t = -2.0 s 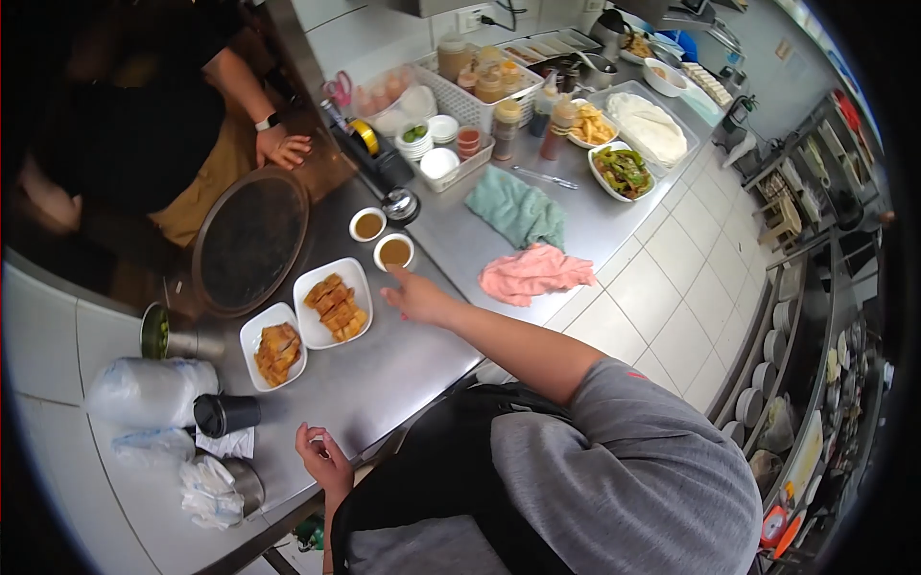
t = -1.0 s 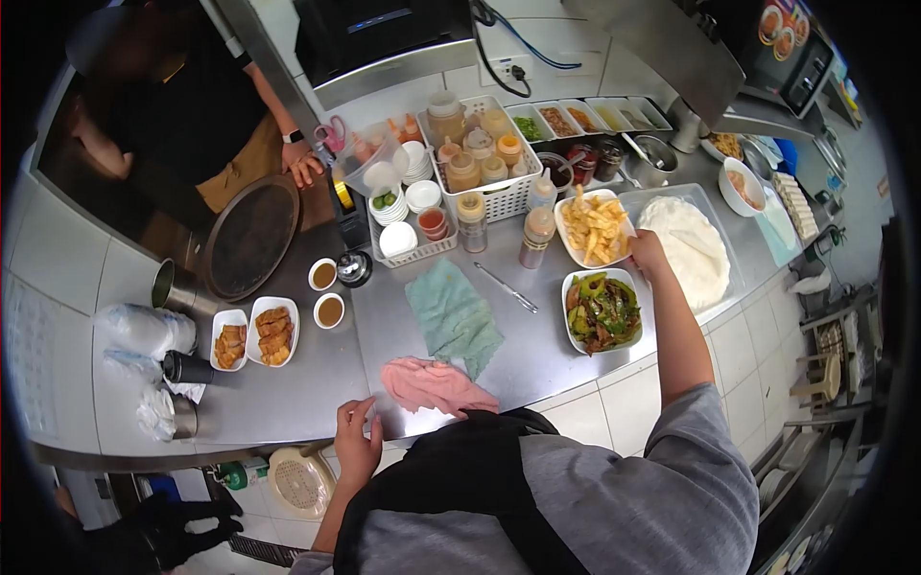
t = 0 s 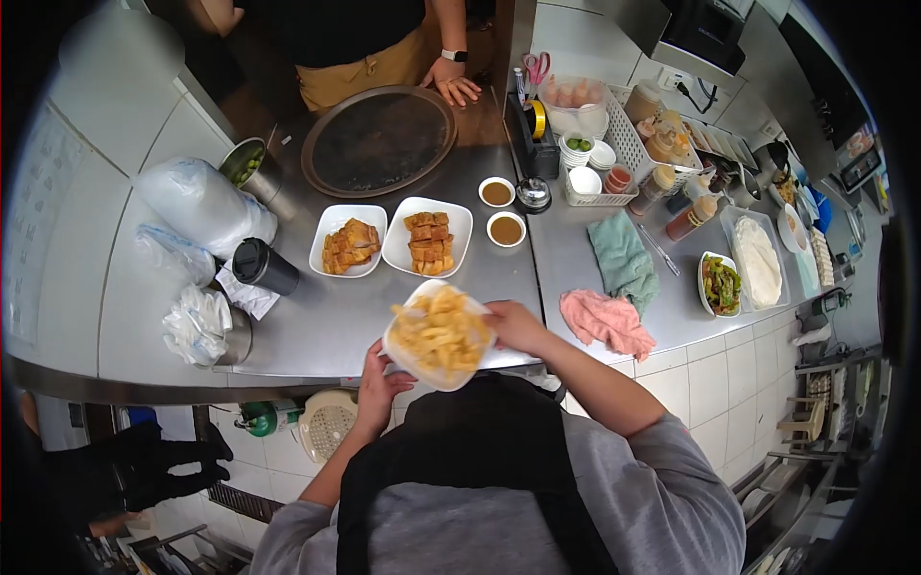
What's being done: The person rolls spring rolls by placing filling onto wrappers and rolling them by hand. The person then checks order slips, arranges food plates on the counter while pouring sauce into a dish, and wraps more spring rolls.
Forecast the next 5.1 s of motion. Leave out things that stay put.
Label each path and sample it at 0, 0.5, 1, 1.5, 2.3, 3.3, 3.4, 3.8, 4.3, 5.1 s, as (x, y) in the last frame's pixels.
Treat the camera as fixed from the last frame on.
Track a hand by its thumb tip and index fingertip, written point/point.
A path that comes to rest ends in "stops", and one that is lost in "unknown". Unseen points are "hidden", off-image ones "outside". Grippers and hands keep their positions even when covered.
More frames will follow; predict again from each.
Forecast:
white square bowl of fried chips: (439, 333) (365, 321) stops
small white sauce dish: (584, 181) (584, 181) (587, 183) (579, 177) (487, 290) (487, 290) (487, 290) (487, 290) (487, 290) (491, 280)
squeeze bottle of brown sauce: hidden hidden hidden hidden (652, 137) (545, 239) (544, 238) (551, 248) (545, 252) (531, 263)
left hand: (375, 354)/(390, 340) (313, 362)/(328, 350) (349, 371)/(368, 363) (365, 387)/(369, 380) (393, 389)/(385, 385) (408, 379)/(405, 372) (415, 377)/(413, 370) (426, 368)/(425, 360) (465, 339)/(462, 327) (468, 288)/(466, 278)
right hand: (483, 316)/(478, 321) (501, 203)/(497, 204) (589, 182)/(595, 170) (589, 168)/(588, 159) (648, 156)/(664, 143) (525, 268)/(512, 259) (520, 261)/(509, 258) (531, 269)/(515, 260) (522, 270)/(513, 265) (530, 280)/(534, 245)

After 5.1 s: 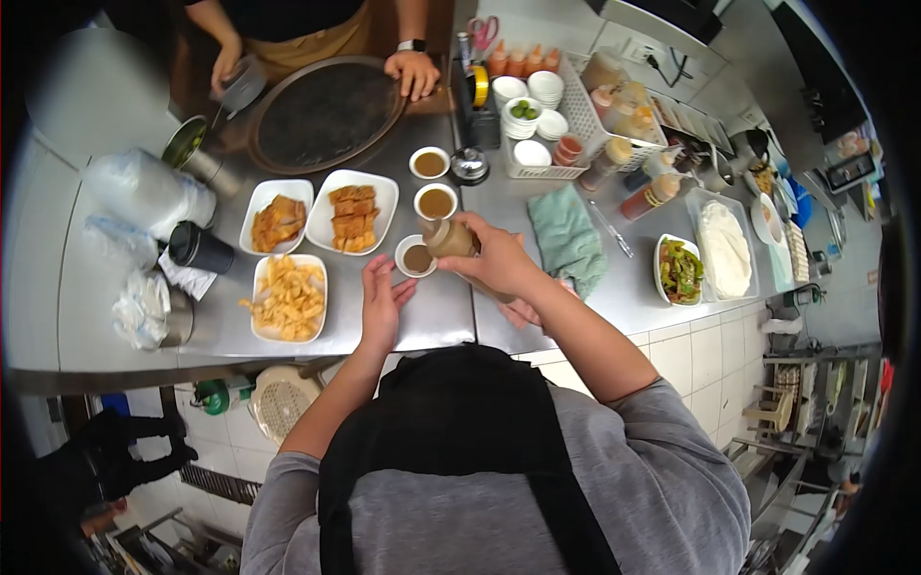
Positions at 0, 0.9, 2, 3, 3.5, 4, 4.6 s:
squeeze bottle of brown sauce: (455, 240) (616, 109) (619, 117) stops
pink cloth: (527, 310) (568, 309) (579, 272) stops
metal tongs: hidden hidden hidden hidden (712, 263) (718, 264) (730, 161)
left hand: (385, 266)/(388, 255) (540, 292)/(556, 290) (593, 273)/(597, 265) (659, 268)/(650, 260) (635, 286)/(623, 274) (633, 300)/(623, 285) (627, 259)/(625, 248)
right hand: (446, 260)/(455, 221) (610, 115)/(633, 110) (717, 291)/(721, 282) (744, 197)/(743, 190) (719, 274)/(720, 268) (727, 275)/(729, 267) (727, 161)/(727, 158)

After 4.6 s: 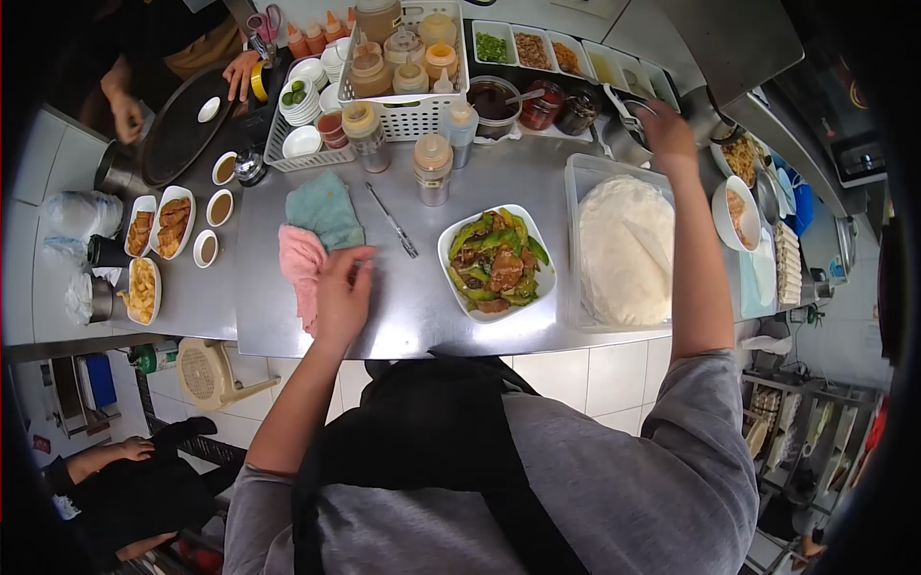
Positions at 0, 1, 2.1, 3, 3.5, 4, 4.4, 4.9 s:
white square bowl of green vegetable stir-fry: (497, 262) (517, 209) (512, 222) (248, 329) (252, 326) (198, 331) (177, 294) (174, 288)
pink cloth: (301, 269) (301, 269) (301, 269) (305, 255) (269, 279) (341, 271) stops
left hand: (373, 266)/(375, 251) (466, 221)/(465, 210) (450, 237)/(457, 238) (234, 365)/(243, 351) (228, 350)/(239, 342) (187, 356)/(198, 350) (164, 318)/(174, 314) (264, 390)/(257, 383)
right hand: (632, 110)/(643, 108) (633, 93)/(620, 96) (652, 110)/(637, 109) (320, 220)/(321, 214) (273, 288)/(265, 293) (346, 276)/(336, 269) (341, 298)/(331, 262) (349, 301)/(338, 270)

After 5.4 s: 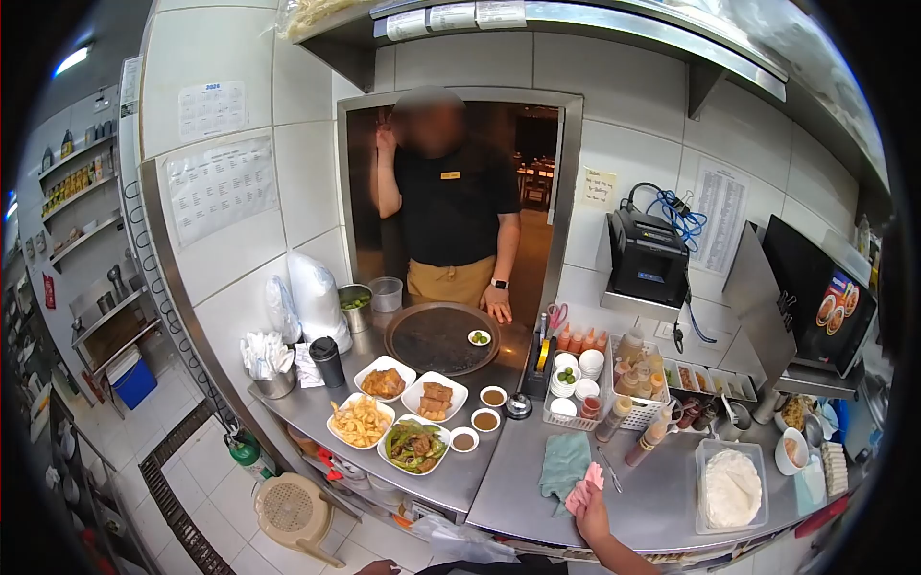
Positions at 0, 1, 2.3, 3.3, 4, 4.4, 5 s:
thin round spring roll wrapper: hidden (815, 480) (815, 480) (822, 469) (790, 498) stops
left hand: (406, 570)/(398, 564) outside (785, 470)/(790, 462) (839, 460)/(838, 458) (811, 491)/(814, 483) (807, 493)/(810, 482) (804, 496)/(805, 481)
right hand: (581, 506)/(585, 485) outside (809, 523)/(813, 516) unknown

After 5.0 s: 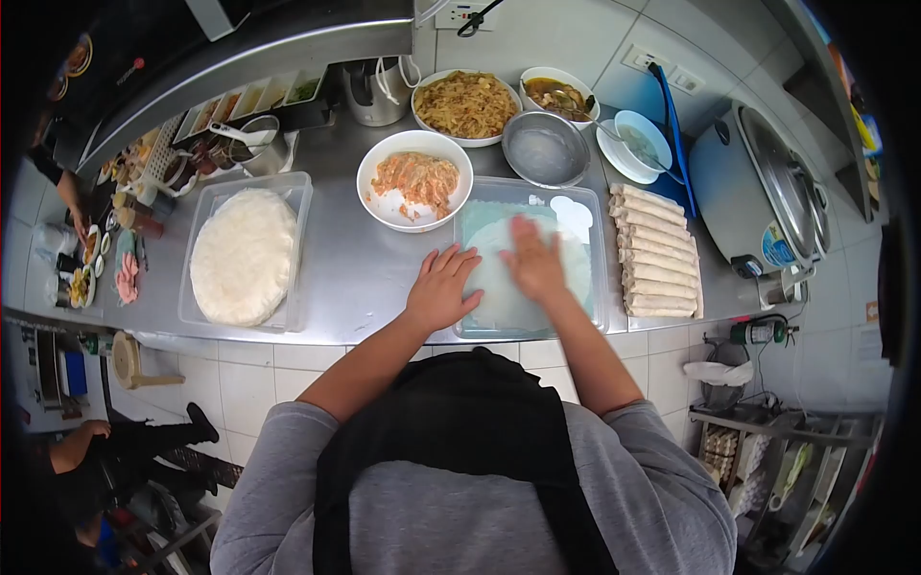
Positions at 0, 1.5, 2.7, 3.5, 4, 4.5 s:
portion of orange spring roll filling: hidden (411, 195) (519, 288) (513, 293) (506, 296) (517, 299)
left hand: (477, 294)/(477, 259) (421, 237)/(393, 188) (511, 308)/(513, 276) (506, 310)/(509, 285) (495, 307)/(496, 289) (514, 308)/(515, 287)
right hand: (510, 252)/(523, 223) (412, 196)/(430, 212) (535, 296)/(535, 280) (522, 304)/(522, 291) (519, 304)/(515, 283) (515, 303)/(515, 280)

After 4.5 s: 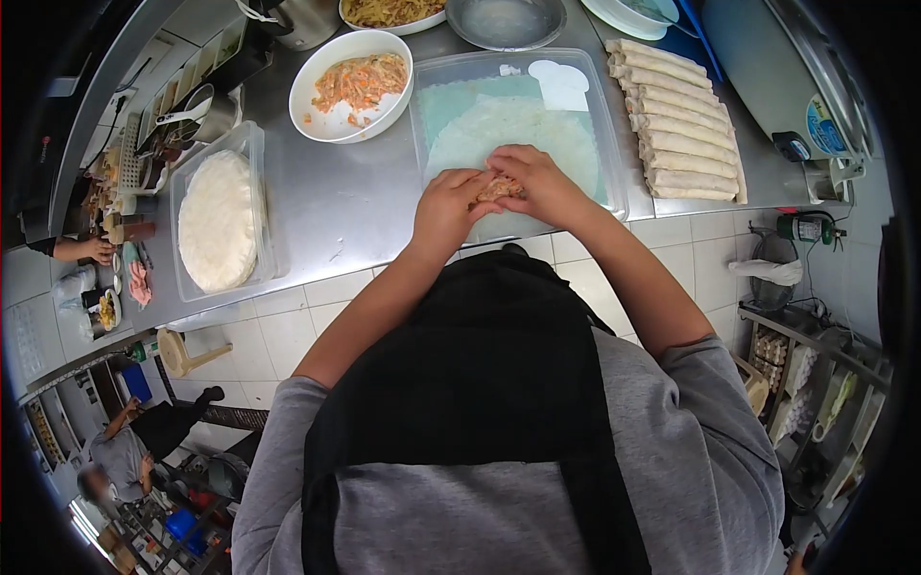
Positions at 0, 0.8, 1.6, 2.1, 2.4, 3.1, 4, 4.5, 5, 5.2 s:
portion of orange spring roll filling: (498, 188) (523, 186) (506, 191) (535, 177) (539, 177) (540, 178) (503, 185) (475, 187) stops
left hand: (495, 200)/(491, 174) (520, 200)/(502, 183) (518, 201)/(512, 170) (519, 199)/(511, 176) (530, 196)/(524, 170) (527, 195)/(520, 173) (473, 209)/(468, 183) (479, 222)/(468, 172) (372, 274)/(354, 250) (368, 282)/(352, 260)
right hand: (498, 194)/(491, 167) (529, 195)/(524, 174) (527, 202)/(519, 190) (542, 191)/(540, 163) (547, 197)/(542, 168) (547, 194)/(539, 166) (540, 195)/(530, 169) (470, 184)/(451, 108) (419, 109)/(393, 83) (416, 113)/(401, 101)

